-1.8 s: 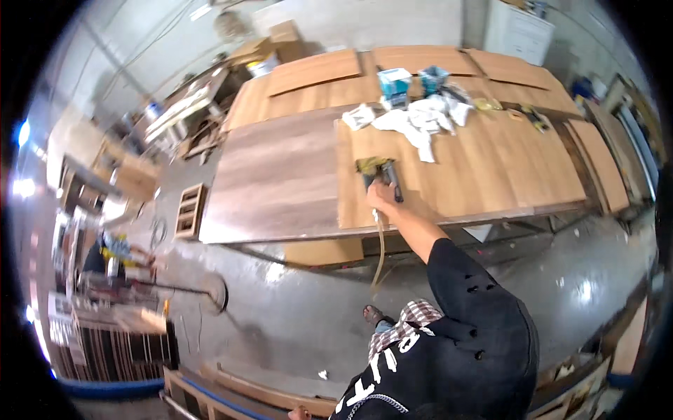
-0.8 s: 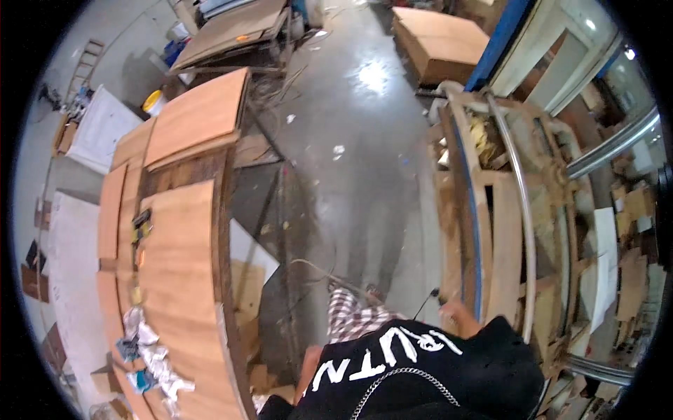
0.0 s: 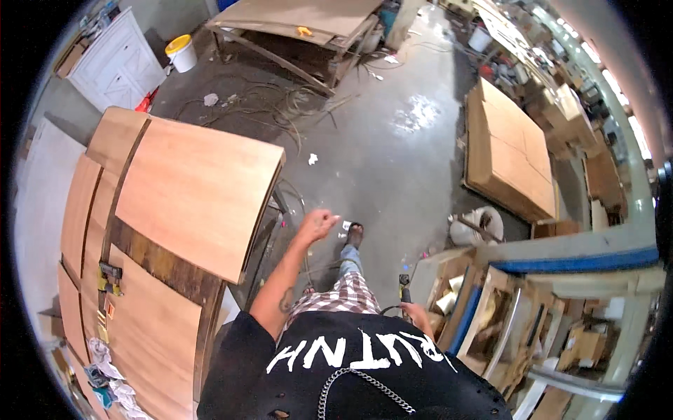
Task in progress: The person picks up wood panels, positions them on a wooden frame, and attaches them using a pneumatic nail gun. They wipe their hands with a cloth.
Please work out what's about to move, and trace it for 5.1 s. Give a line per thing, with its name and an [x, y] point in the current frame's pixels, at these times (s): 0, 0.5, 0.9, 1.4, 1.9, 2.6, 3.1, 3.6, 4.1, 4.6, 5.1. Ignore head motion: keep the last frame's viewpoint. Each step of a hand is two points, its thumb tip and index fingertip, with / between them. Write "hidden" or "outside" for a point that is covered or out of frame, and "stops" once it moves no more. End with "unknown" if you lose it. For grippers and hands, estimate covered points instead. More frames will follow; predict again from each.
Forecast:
yellow pneumatic nail gun with air hose: [405, 288] [409, 153] outside outside [189, 6] [103, 57] [50, 111] hidden [37, 260] [70, 315] [60, 297]
left hand: [336, 220]/[327, 228] [316, 129]/[310, 148] [277, 76]/[277, 88] [196, 77]/[199, 77] [218, 138]/[223, 135] [100, 105]/[105, 107] [89, 149]/[92, 147] [82, 180]/[85, 178] [81, 189]/[83, 189] [69, 185]/[71, 185] [85, 156]/[89, 151]
right hand: [398, 314]/[399, 307] [412, 164]/[411, 165] outside outside [199, 9]/[199, 9] [107, 57]/[109, 57] [54, 105]/[52, 104] unknown

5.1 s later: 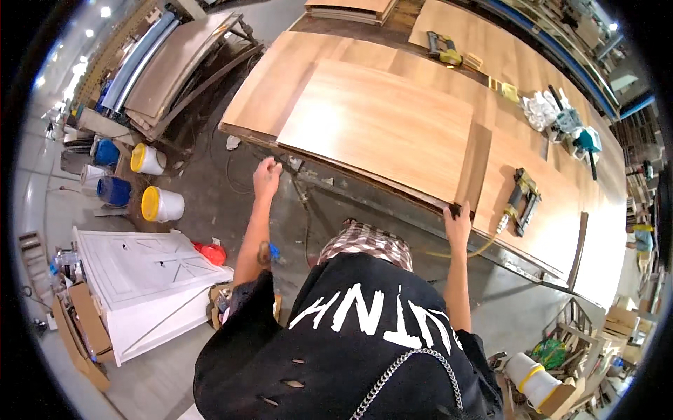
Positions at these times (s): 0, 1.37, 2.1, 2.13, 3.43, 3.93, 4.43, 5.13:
light wood veneer panel: [381, 128] [379, 126] [388, 133] [388, 134] [379, 128] [385, 131] [395, 127] [413, 127]
left hand: [279, 166]/[273, 159] [283, 152]/[284, 143] [281, 150]/[279, 144] [281, 150]/[279, 143] [286, 147]/[285, 146] [280, 149]/[279, 148] [366, 143]/[366, 132] [447, 176]/[448, 155]
right hand: [447, 208]/[465, 200] [453, 221]/[461, 214] [446, 219]/[456, 214] [446, 219]/[456, 214] [451, 219]/[458, 217] [449, 213]/[455, 212] [442, 210]/[448, 207] [499, 199]/[520, 196]

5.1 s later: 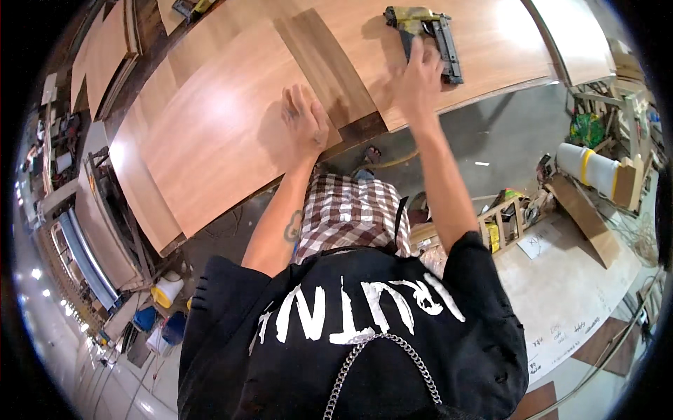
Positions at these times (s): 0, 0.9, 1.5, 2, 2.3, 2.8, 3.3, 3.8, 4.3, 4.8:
yellow pneumatic nail gun with air hose: [423, 38] [366, 158] [368, 156] [370, 156] [368, 156] [371, 156] [371, 155] [371, 156] [412, 155] [535, 114]
right hand: [394, 68]/[414, 43] [361, 171]/[370, 156] [366, 174]/[372, 150] [366, 174]/[376, 149] [364, 172]/[374, 148] [365, 172]/[376, 151] [366, 171]/[376, 148] [367, 173]/[377, 150] [397, 169]/[406, 156] [522, 132]/[534, 116]

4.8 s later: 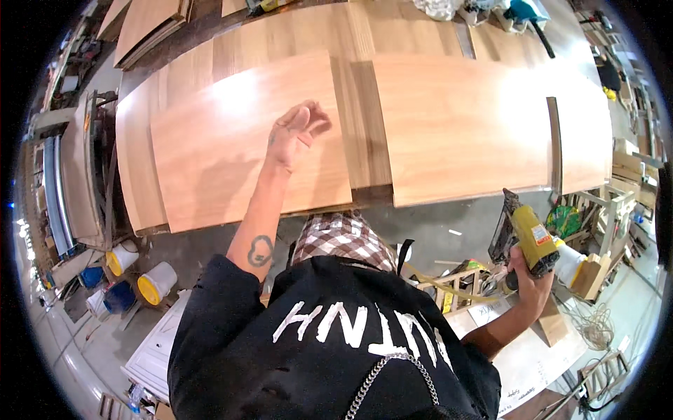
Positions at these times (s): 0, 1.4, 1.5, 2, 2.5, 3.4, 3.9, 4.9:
yellow pneumatic nail gun with air hose: [525, 237] [515, 222] [513, 224] [512, 222] [512, 209] [544, 211] [516, 191] [352, 32]
crumpled white cloth: [437, 8] [412, 7] [418, 8] [413, 12] [420, 1] stops
left hand: [304, 111]/[314, 106] [420, 37]/[410, 36] [420, 35]/[414, 32] [415, 30]/[411, 29] outside [305, 45]/[295, 54] [334, 81]/[312, 63] [351, 81]/[318, 61]
right hand: [511, 249]/[524, 237] [509, 226]/[511, 227] [506, 228]/[507, 226] [507, 226]/[509, 223] [508, 215]/[509, 212] [544, 211]/[544, 210] [511, 201]/[518, 192] [340, 37]/[355, 36]

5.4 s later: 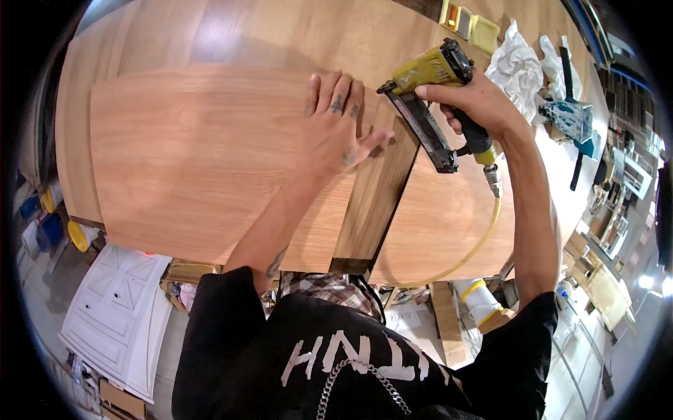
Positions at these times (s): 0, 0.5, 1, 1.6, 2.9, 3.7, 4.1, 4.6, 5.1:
yellow pneumatic nail gun with air hose: [433, 92] [431, 91] [450, 185] [317, 327] [128, 282] [135, 272] [133, 273] [128, 272] [111, 333]
left hand: [391, 134]/[355, 83] [390, 130]/[354, 80] [361, 107]/[355, 84] [142, 136]/[144, 145] [132, 229]/[127, 206] [129, 236]/[122, 214] [131, 235]/[124, 212] [134, 233]/[129, 213] [107, 80]/[117, 79]
right hand: [420, 91]/[432, 99] [419, 91]/[430, 99] [432, 181]/[444, 178] [299, 330]/[314, 321] [119, 278]/[129, 276] [126, 267]/[137, 266] [123, 267]/[135, 266] [120, 266]/[130, 267] [101, 322]/[117, 330]

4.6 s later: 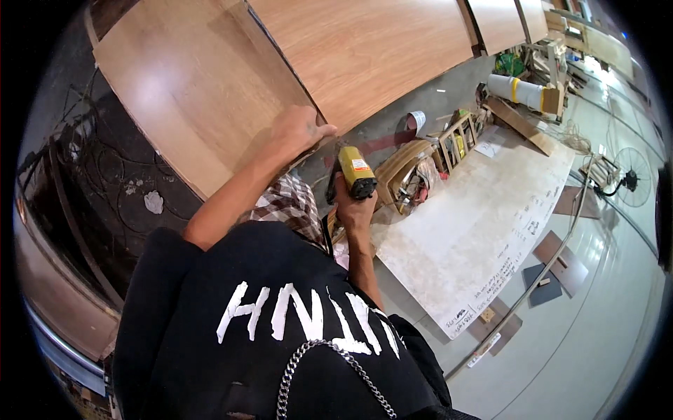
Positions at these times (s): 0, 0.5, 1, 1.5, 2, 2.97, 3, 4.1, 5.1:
yellow pneumatic nail gun with air hose: [353, 173] [437, 157] outside outside outside [451, 182] [451, 183] [543, 106] [535, 26]
left hand: [333, 130]/[307, 129] [234, 3]/[228, 14] [271, 11]/[246, 9] [270, 11]/[250, 9] [266, 10]/[249, 8] [318, 87]/[312, 92] [349, 85]/[342, 88] [483, 40]/[474, 40] [474, 65]/[469, 58]
right hand: [342, 176]/[348, 172] [422, 171]/[436, 165] outside outside outside [442, 183]/[441, 177] [443, 185]/[443, 180] [543, 111]/[539, 104] [517, 31]/[520, 23]

